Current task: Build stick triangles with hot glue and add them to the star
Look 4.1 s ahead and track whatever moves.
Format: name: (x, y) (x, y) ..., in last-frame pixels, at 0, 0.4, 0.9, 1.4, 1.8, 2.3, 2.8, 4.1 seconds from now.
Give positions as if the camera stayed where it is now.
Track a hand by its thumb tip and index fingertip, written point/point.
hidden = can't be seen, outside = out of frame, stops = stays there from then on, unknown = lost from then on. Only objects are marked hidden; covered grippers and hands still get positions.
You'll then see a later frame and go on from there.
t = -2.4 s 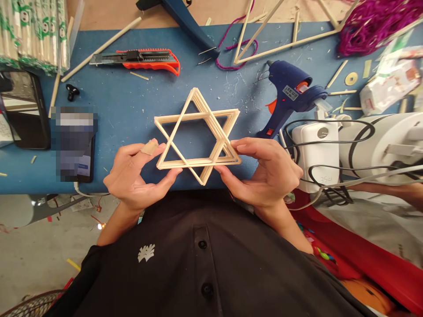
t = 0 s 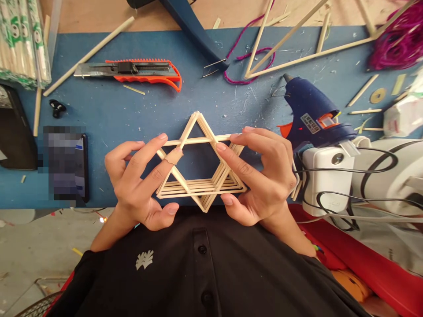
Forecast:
left hand: (177, 207)/(182, 155) (178, 207)/(182, 155) (174, 213)/(182, 159) (189, 199)/(177, 161) (189, 194)/(179, 160) (190, 192)/(180, 163) (190, 192)/(176, 162) (164, 187)/(163, 186)
right hand: (221, 200)/(217, 149) (227, 201)/(216, 149) (251, 215)/(232, 154) (222, 195)/(230, 168) (220, 193)/(230, 170) (220, 193)/(227, 171) (220, 196)/(226, 173) (231, 191)/(235, 186)

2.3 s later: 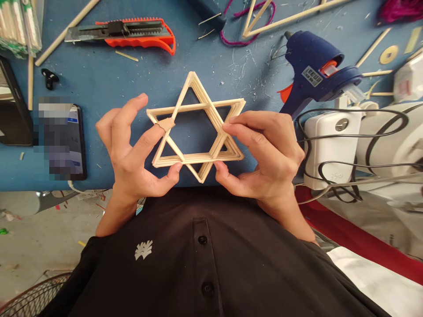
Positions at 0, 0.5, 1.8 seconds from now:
left hand: (187, 161)/(174, 128) (186, 161)/(172, 129) (161, 159)/(159, 157)
right hand: (216, 160)/(223, 131) (216, 162)/(221, 132) (228, 160)/(231, 148)

